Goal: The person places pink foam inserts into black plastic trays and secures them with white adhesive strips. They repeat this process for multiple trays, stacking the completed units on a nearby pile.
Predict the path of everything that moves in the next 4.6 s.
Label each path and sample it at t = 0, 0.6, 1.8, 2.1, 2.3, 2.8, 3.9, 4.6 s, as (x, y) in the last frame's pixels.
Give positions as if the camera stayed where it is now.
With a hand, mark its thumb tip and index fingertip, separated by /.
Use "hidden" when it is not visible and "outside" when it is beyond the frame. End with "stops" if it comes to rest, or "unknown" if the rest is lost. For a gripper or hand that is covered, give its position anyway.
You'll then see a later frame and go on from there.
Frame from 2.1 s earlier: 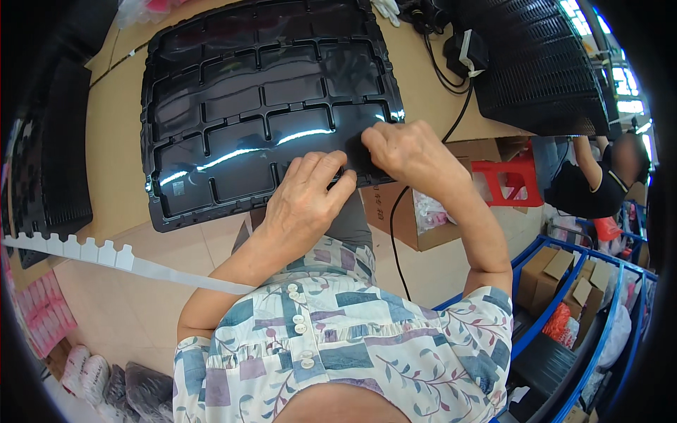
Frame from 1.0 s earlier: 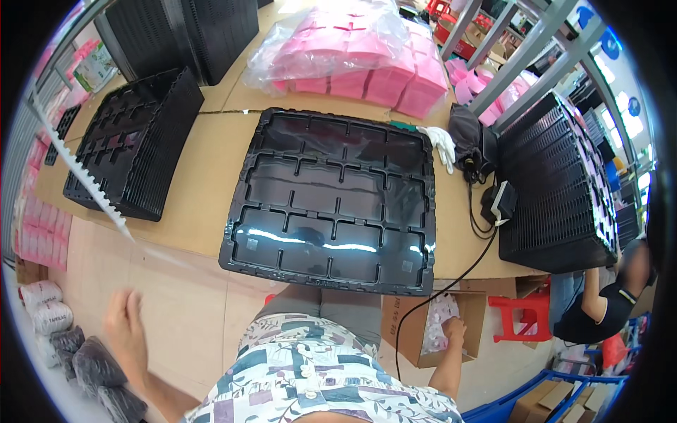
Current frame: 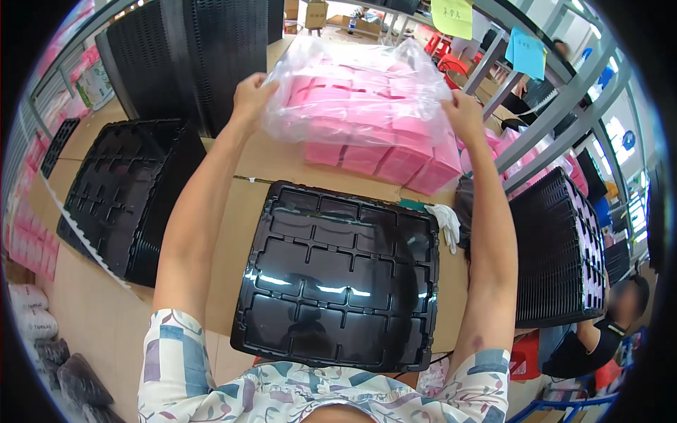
pink foam insert sheet: (358, 95) (386, 105) (396, 91) (416, 100) (417, 112) (419, 124) (364, 152) (345, 269)
clear plastic bag: (358, 90) (389, 95) (389, 95) (389, 95) (389, 95) (389, 95) (389, 95) hidden
left hand: (278, 87)/(276, 84) (345, 109)/(345, 104) (395, 144)/(393, 132) (346, 85)/(387, 128) (380, 108)/(409, 145) (386, 140)/(411, 166) (330, 155)/(357, 144) (273, 292)/(251, 257)
right hand: (442, 101)/(451, 103) (411, 116)/(410, 113) (439, 49)/(436, 66) (470, 62)/(456, 72) (473, 83)/(457, 91) (476, 130)/(461, 136) (439, 193)/(391, 197) (418, 310)/(424, 293)

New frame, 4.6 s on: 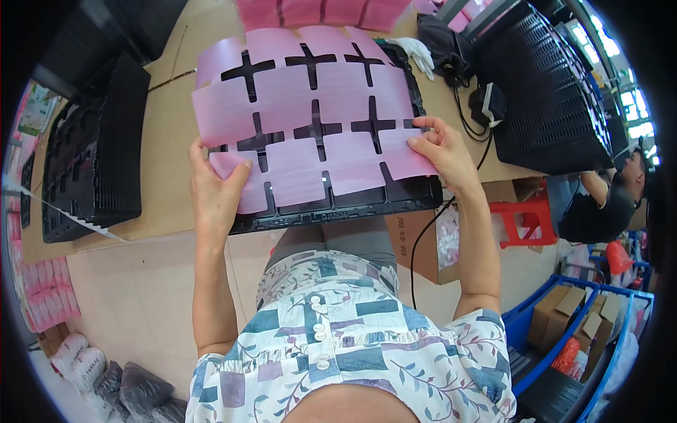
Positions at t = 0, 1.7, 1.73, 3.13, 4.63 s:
pink foam insert sheet: (312, 111) (310, 131) (310, 130) (320, 127) (320, 127)
left hand: (243, 161)/(210, 134) (236, 182)/(237, 170) (236, 182)/(237, 171) (283, 245)/(259, 197) (244, 232)/(238, 201)
right hand: (410, 141)/(412, 126) (423, 159)/(434, 145) (422, 159)/(434, 146) (399, 221)/(411, 175) (421, 214)/(428, 178)

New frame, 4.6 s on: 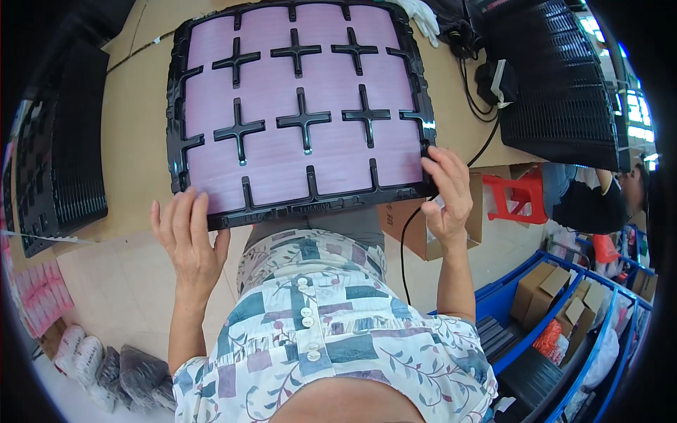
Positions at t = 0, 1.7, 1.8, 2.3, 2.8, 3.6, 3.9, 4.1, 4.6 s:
black plastic tray: (299, 100) (299, 100) (299, 100) (283, 104) (281, 104) (574, 100) (614, 87) (624, 102) (620, 100)
pink foam insert sheet: (299, 98) (299, 98) (299, 98) (291, 98) (290, 95) (578, 96) (624, 96) hidden (631, 110)
left hand: (216, 222)/(205, 193) (234, 67)/(221, 44) (231, 70)/(216, 47) (201, 54)/(186, 33) (209, 133)/(186, 98) (367, 7)/outside (574, 30)/(567, 13) (577, 35)/(564, 27) (334, 82)/(343, 69)
right hand: (415, 205)/(425, 161) (392, 46)/(392, 28) (384, 45)/(384, 26) (407, 30)/(421, 5) (423, 117)/(436, 110) (606, 159)/(614, 144) (632, 138)/(635, 126) (589, 105)/(601, 90) (602, 118)/(610, 116)

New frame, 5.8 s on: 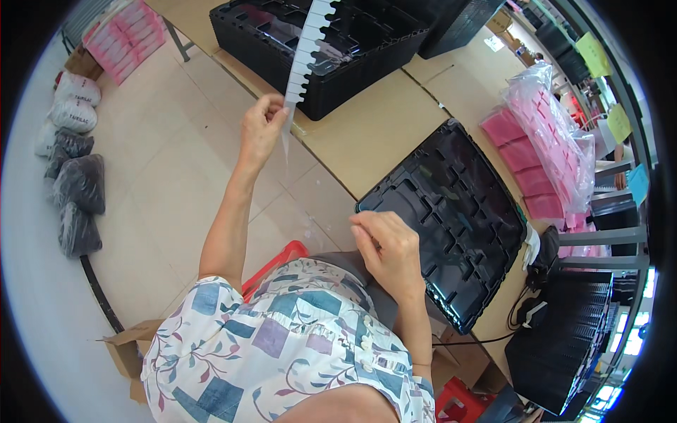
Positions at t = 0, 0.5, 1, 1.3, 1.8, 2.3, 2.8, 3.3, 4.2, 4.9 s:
long white notched adhesive strip: (307, 48) (407, 153) (388, 169) (401, 179) (374, 168) (388, 167) (395, 159) (387, 154) (393, 149) (403, 119)
small white adhesive tab: hidden hidden hidden (373, 233) (398, 219) (385, 212) (385, 213) (432, 206) hidden hidden
small white adhesive tab: hidden hidden hidden hidden hidden hidden hidden hidden (382, 214) (456, 145)
left hand: (286, 111)/(285, 106) (364, 221)/(366, 211) (364, 224)/(367, 223) (374, 227)/(381, 225) (339, 216)/(343, 210) (361, 222)/(364, 214) (366, 214)/(369, 206) (365, 214)/(370, 205) (387, 196)/(385, 200) (380, 231)/(376, 227)
right hand: (361, 229)/(362, 219) (369, 217)/(370, 217) (374, 241)/(375, 237) (375, 242)/(382, 241) (413, 217)/(414, 217) (392, 210)/(400, 210) (398, 211)/(403, 211) (440, 205)/(436, 209) (386, 227)/(387, 227) (460, 141)/(463, 141)

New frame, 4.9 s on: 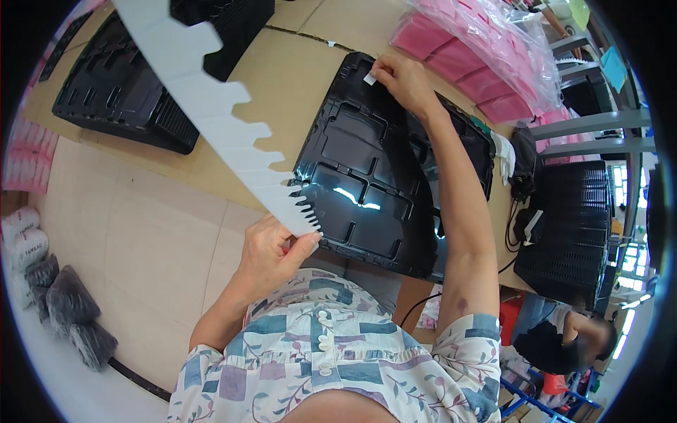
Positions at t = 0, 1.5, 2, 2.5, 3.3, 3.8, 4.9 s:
long white notched adhesive strip: (233, 143) (278, 159) (290, 160) (329, 219) (370, 214) (382, 195) (346, 177)
small white adhesive tab: hidden hidden (338, 208) (476, 159) (472, 143) (502, 142) hidden
left hand: (316, 238)/(311, 233) (319, 195)/(320, 171) (332, 204)/(333, 198) (349, 273)/(345, 273) (350, 263)/(346, 262) (353, 258)/(348, 252) (381, 224)/(381, 228)
right hand: (373, 72)/(378, 70) (340, 191)/(342, 184) (345, 214)/(350, 209) (486, 158)/(484, 163) (477, 141)/(480, 140) (510, 145)/(508, 149) (387, 248)/(392, 250)

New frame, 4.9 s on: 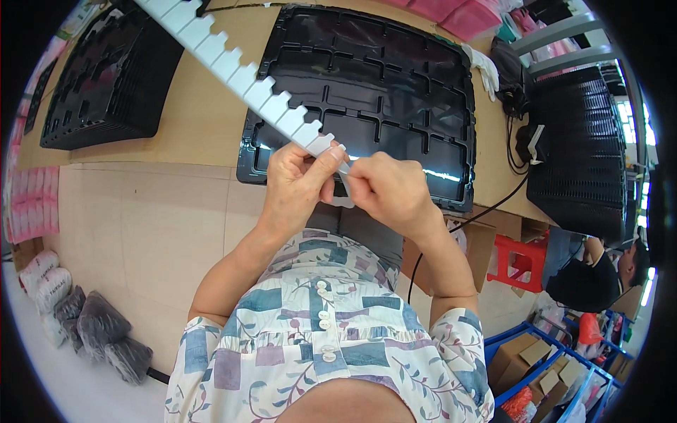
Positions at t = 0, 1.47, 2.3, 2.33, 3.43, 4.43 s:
long white notched adhesive strip: (259, 95) (328, 116) (129, 162) (124, 158) hidden hidden
small white adhesive tab: (346, 167) (443, 164) hidden hidden hidden hidden
left hand: (338, 149)/(343, 156) (342, 183)/(337, 183) (172, 218)/(172, 198) (165, 215)/(164, 195) outside outside
right hand: (355, 176)/(360, 177) (445, 181)/(450, 181) (468, 236)/(467, 237) (469, 237)/(468, 239) (498, 260)/(497, 261) outside

